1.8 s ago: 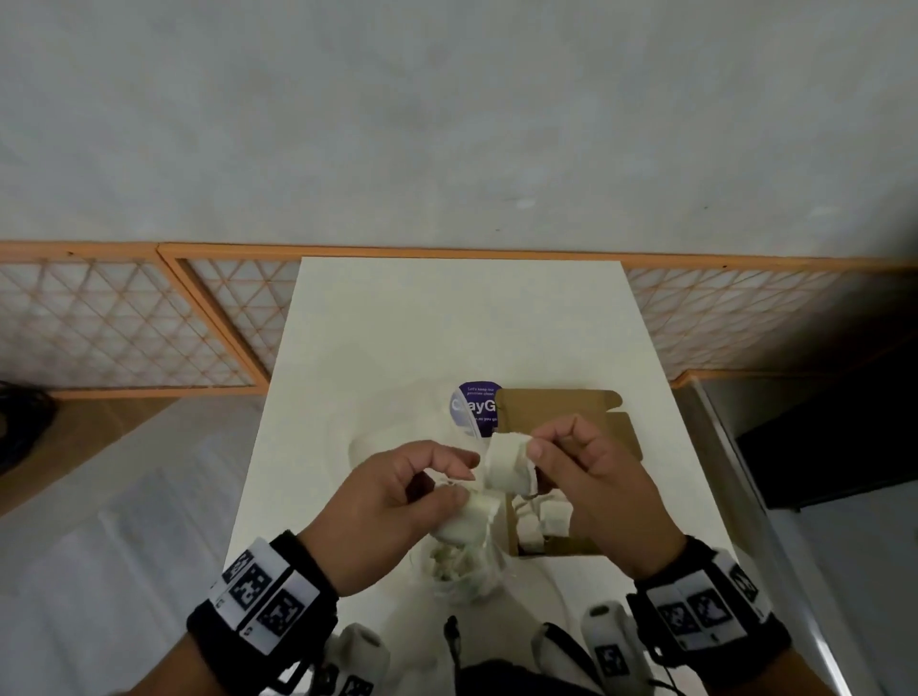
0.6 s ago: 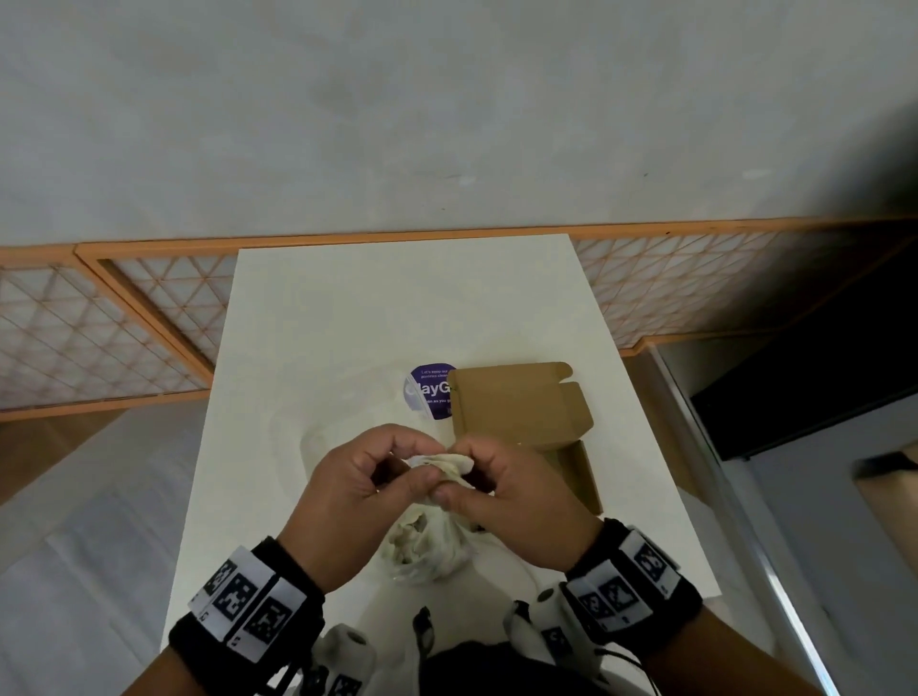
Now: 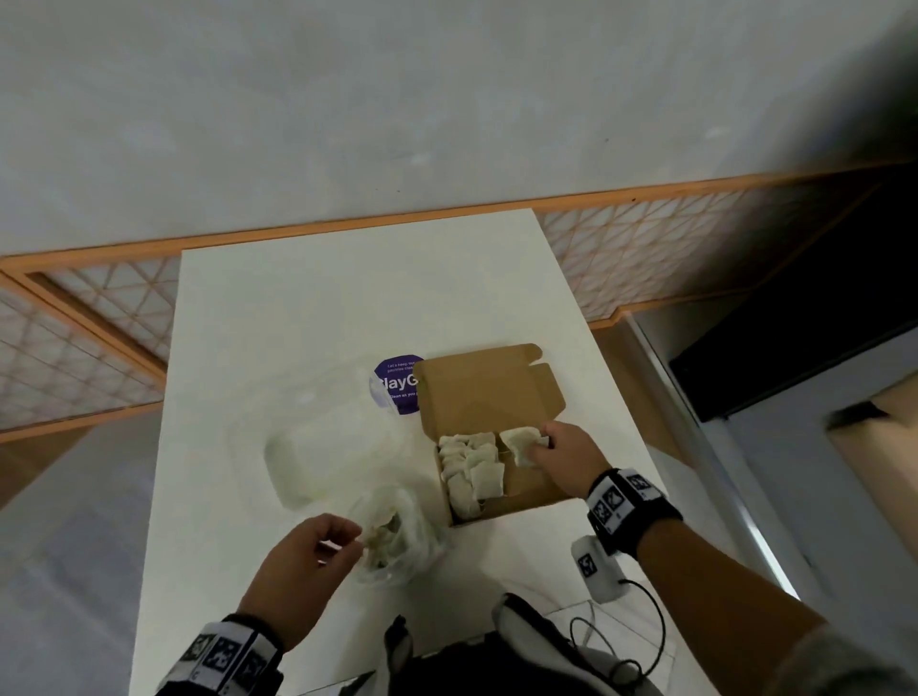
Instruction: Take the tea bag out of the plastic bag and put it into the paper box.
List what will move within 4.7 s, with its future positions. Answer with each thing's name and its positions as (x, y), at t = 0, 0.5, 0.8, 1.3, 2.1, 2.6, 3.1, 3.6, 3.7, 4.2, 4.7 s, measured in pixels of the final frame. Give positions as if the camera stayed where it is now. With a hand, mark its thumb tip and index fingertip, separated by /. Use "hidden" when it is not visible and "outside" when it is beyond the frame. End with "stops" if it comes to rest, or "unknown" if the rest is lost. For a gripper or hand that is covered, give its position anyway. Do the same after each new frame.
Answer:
white tea bag: (522, 443) (504, 441) (507, 444) (496, 438) stops
white tea bag: (519, 446) (500, 443) (503, 446) (491, 440) stops
white tea bag: hidden hidden hidden hidden hidden hidden hidden hidden hidden (395, 528) (330, 518)
left hand: (359, 545)/(361, 537) (353, 562)/(357, 552) (358, 554)/(359, 550) (357, 556)/(363, 561) (365, 541)/(353, 522) (363, 527)/(357, 525) (359, 538)/(345, 535) (390, 499)/(392, 488) (389, 500)/(396, 498) (385, 512)/(376, 516) (320, 486)/(311, 498)
right hand: (531, 450)/(537, 458) (500, 444)/(517, 448) (514, 453)/(520, 448) (502, 446)/(520, 459) (392, 535)/(388, 516) (400, 515)/(399, 511) (384, 496)/(395, 497) (380, 477)/(382, 489) (391, 453)/(390, 464) (397, 424)/(404, 435) (391, 499)/(408, 514)

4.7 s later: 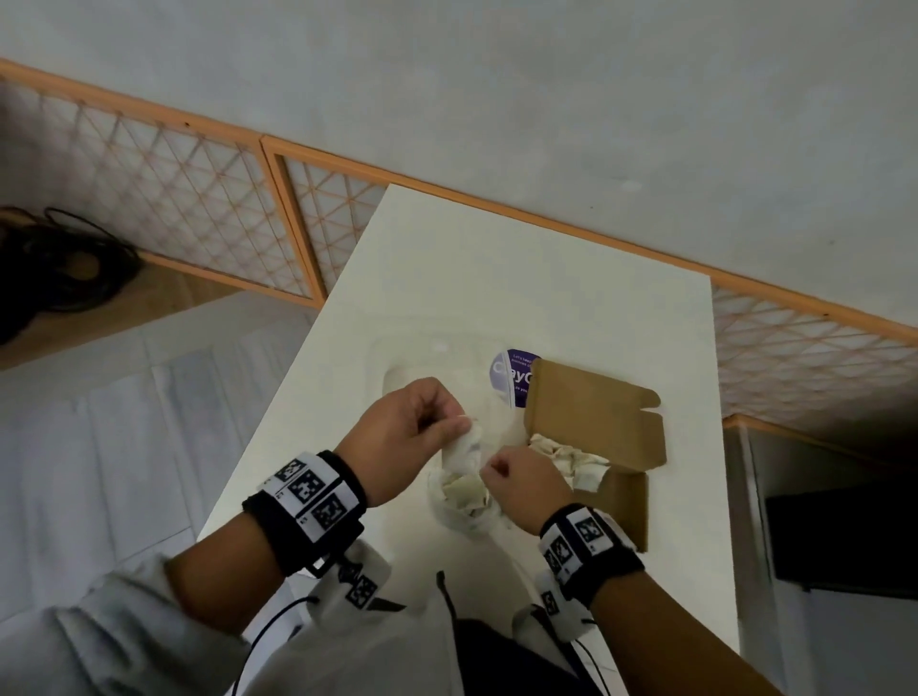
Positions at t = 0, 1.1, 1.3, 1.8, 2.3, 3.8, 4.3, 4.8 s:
white tea bag: (460, 452) (515, 459) (524, 453) (498, 474) (440, 485) (494, 492) (458, 476) (520, 491)
left hand: (464, 422)/(453, 427) (508, 463)/(505, 463) (515, 446)/(507, 450) (507, 452)/(507, 454) (445, 455)/(444, 468) (506, 475)/(505, 484) (476, 448)/(461, 455) (492, 507)/(489, 501)
right hand: (485, 468)/(497, 489) (532, 436)/(522, 405) (558, 414)/(545, 390) (524, 436)/(510, 396) (483, 464)/(483, 460) (536, 457)/(536, 482) (540, 451)/(543, 472) (589, 424)/(575, 446)

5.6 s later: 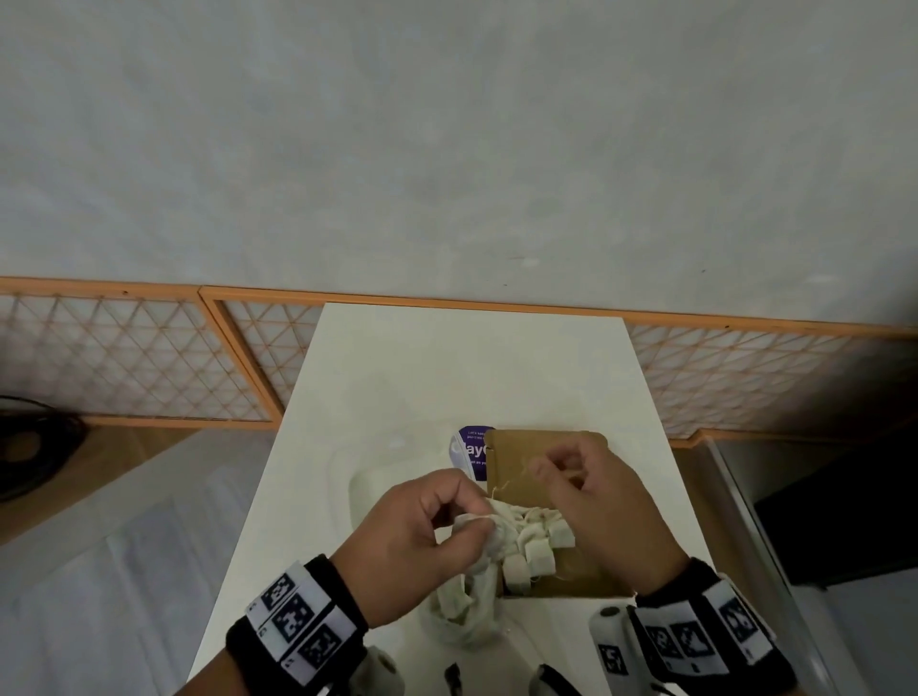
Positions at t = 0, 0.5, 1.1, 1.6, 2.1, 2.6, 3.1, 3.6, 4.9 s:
white tea bag: (476, 542) (477, 535) (463, 515) (486, 493) (553, 557) (538, 559) stops
white tea bag: hidden hidden hidden hidden hidden hidden hidden (473, 535) (456, 545)
left hand: (483, 524)/(483, 530) (481, 512)/(481, 514) (468, 489)/(472, 484) (471, 486)/(465, 484) (435, 551)/(432, 554) (443, 574)/(440, 576) (466, 594)/(477, 581) (477, 540)/(458, 540) (466, 536)/(458, 540)
right hand: (534, 461)/(539, 459) (500, 491)/(490, 494) (487, 475)/(486, 494) (491, 495)/(491, 505) (561, 560)/(580, 575) (541, 564)/(555, 557) (546, 570)/(557, 567) (487, 553)/(489, 548) (472, 516)/(475, 529)

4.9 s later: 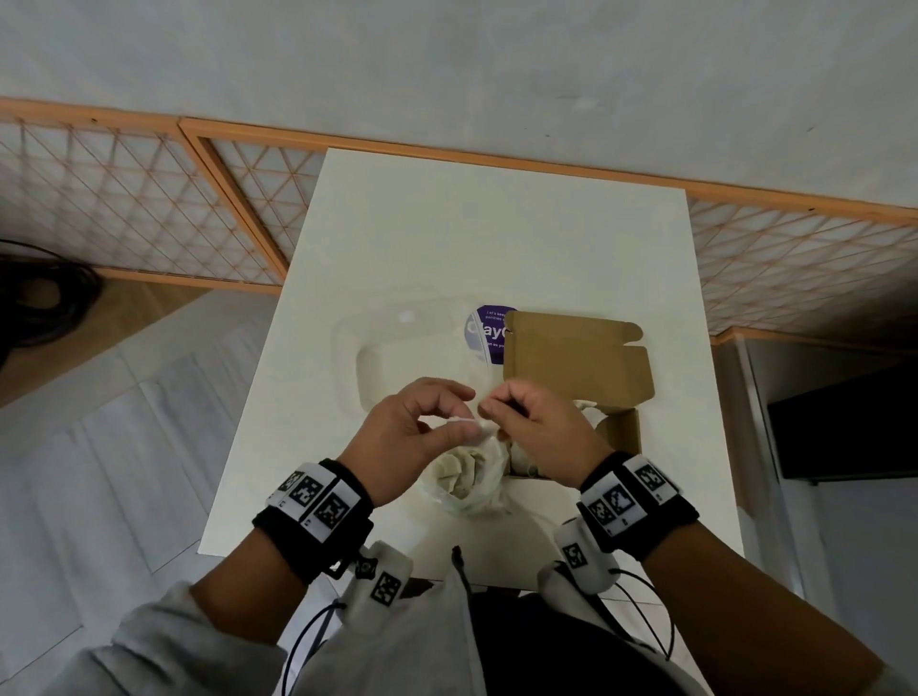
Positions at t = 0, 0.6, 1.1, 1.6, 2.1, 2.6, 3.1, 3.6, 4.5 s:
white tea bag: (466, 433) (407, 443) (393, 461) (439, 458) (475, 451) (487, 456) (578, 425) (604, 449) (584, 440)
white tea bag: hidden hidden (448, 467) (494, 422) (488, 453) (491, 460) (579, 428) (605, 451) (586, 442)
left hand: (478, 427)/(469, 429) (410, 425)/(406, 430) (395, 443)/(398, 443) (442, 438)/(444, 445) (480, 431)/(486, 434) (491, 442)/(498, 413) (579, 413)/(573, 415) (606, 439)/(601, 437) (489, 430)/(486, 432)
right hand: (485, 405)/(488, 418) (453, 456)/(453, 461) (459, 453)/(462, 461) (514, 423)/(515, 434) (504, 441)/(504, 449) (499, 460)/(512, 455) (578, 497)/(581, 489) (633, 539)/(637, 540) (546, 500)/(542, 502)

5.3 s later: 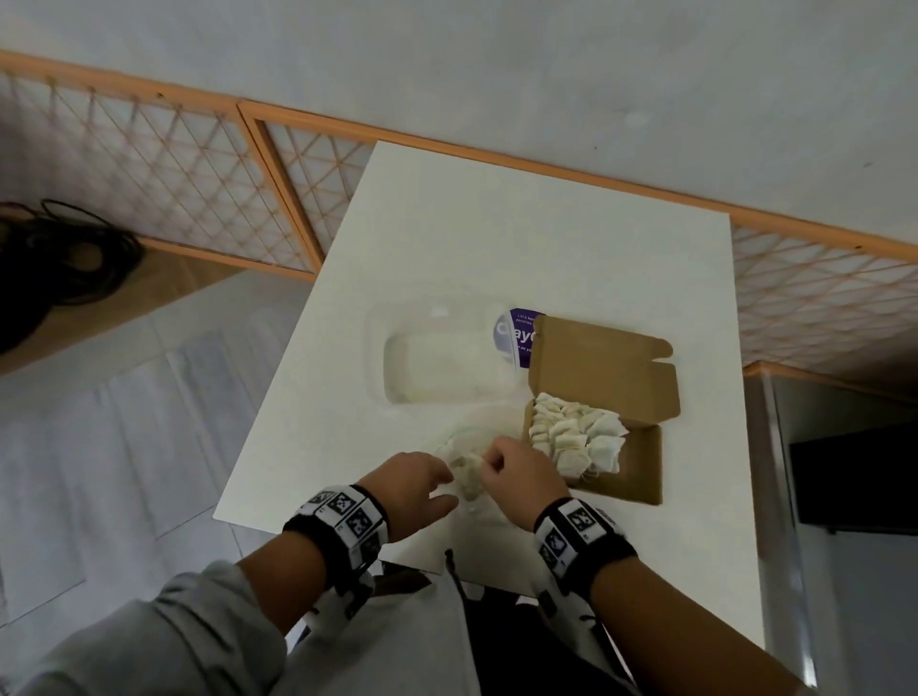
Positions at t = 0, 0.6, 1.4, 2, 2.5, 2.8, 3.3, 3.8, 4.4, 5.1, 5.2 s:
white tea bag: hidden (520, 460) (486, 426) (425, 430) (433, 433) (441, 450) (444, 488) (477, 488) (470, 474) (493, 440) (500, 437)
white tea bag: hidden hidden hidden hidden (480, 453) (503, 453) (516, 455) (530, 440) (497, 456) (504, 439) (506, 435)
left hand: (457, 494)/(451, 474) (467, 474)/(464, 465) (476, 403)/(469, 419) (413, 405)/(399, 421) (427, 408)/(418, 418) (446, 422)/(434, 429) (462, 460)/(461, 439) (496, 477)/(481, 483) (492, 460)/(476, 471) (510, 419)/(511, 417) (515, 407)/(516, 408)
right hand: (483, 462)/(492, 472) (542, 435)/(544, 458) (520, 433)/(511, 444) (476, 463)/(473, 448) (499, 436)/(498, 449) (512, 443)/(510, 447) (521, 439)/(516, 454) (541, 425)/(532, 439) (533, 441)/(501, 409) (532, 416)/(524, 425) (528, 409)/(518, 415)

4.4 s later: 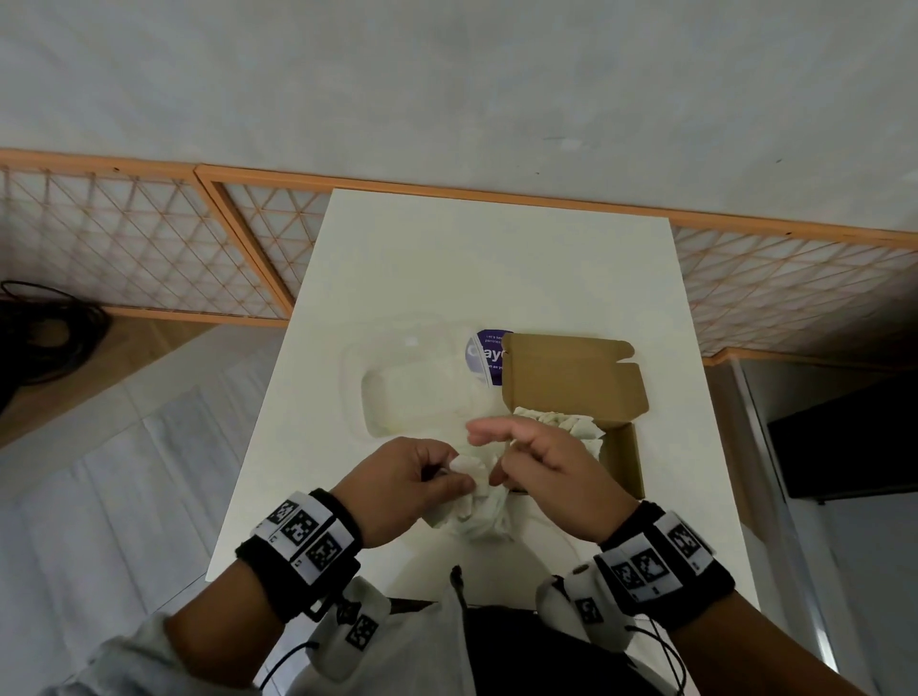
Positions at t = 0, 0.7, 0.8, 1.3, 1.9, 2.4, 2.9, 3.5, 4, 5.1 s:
white tea bag: (452, 495) (469, 459) (475, 455) (470, 444) (596, 441) (587, 459) (591, 451) (586, 451) (586, 451) hidden
white tea bag: (475, 474) (479, 457) (481, 452) (474, 446) (601, 442) (590, 462) (594, 452) (588, 453) (588, 453) hidden
left hand: (471, 479)/(458, 491) (481, 437)/(482, 435) (485, 424)/(485, 426) (477, 412)/(474, 417) (468, 448)/(459, 449) (438, 494)/(434, 494) (445, 486)/(440, 489) (439, 482)/(435, 486) (438, 477)/(437, 481) (433, 486)/(432, 472)
right hand: (507, 454)/(473, 429) (504, 431)/(497, 440) (498, 425)/(490, 432) (491, 427)/(483, 435) (602, 444)/(602, 447) (592, 459)/(599, 466) (587, 474)/(591, 490) (607, 468)/(616, 473) (606, 449)/(601, 452) (482, 432)/(482, 439)

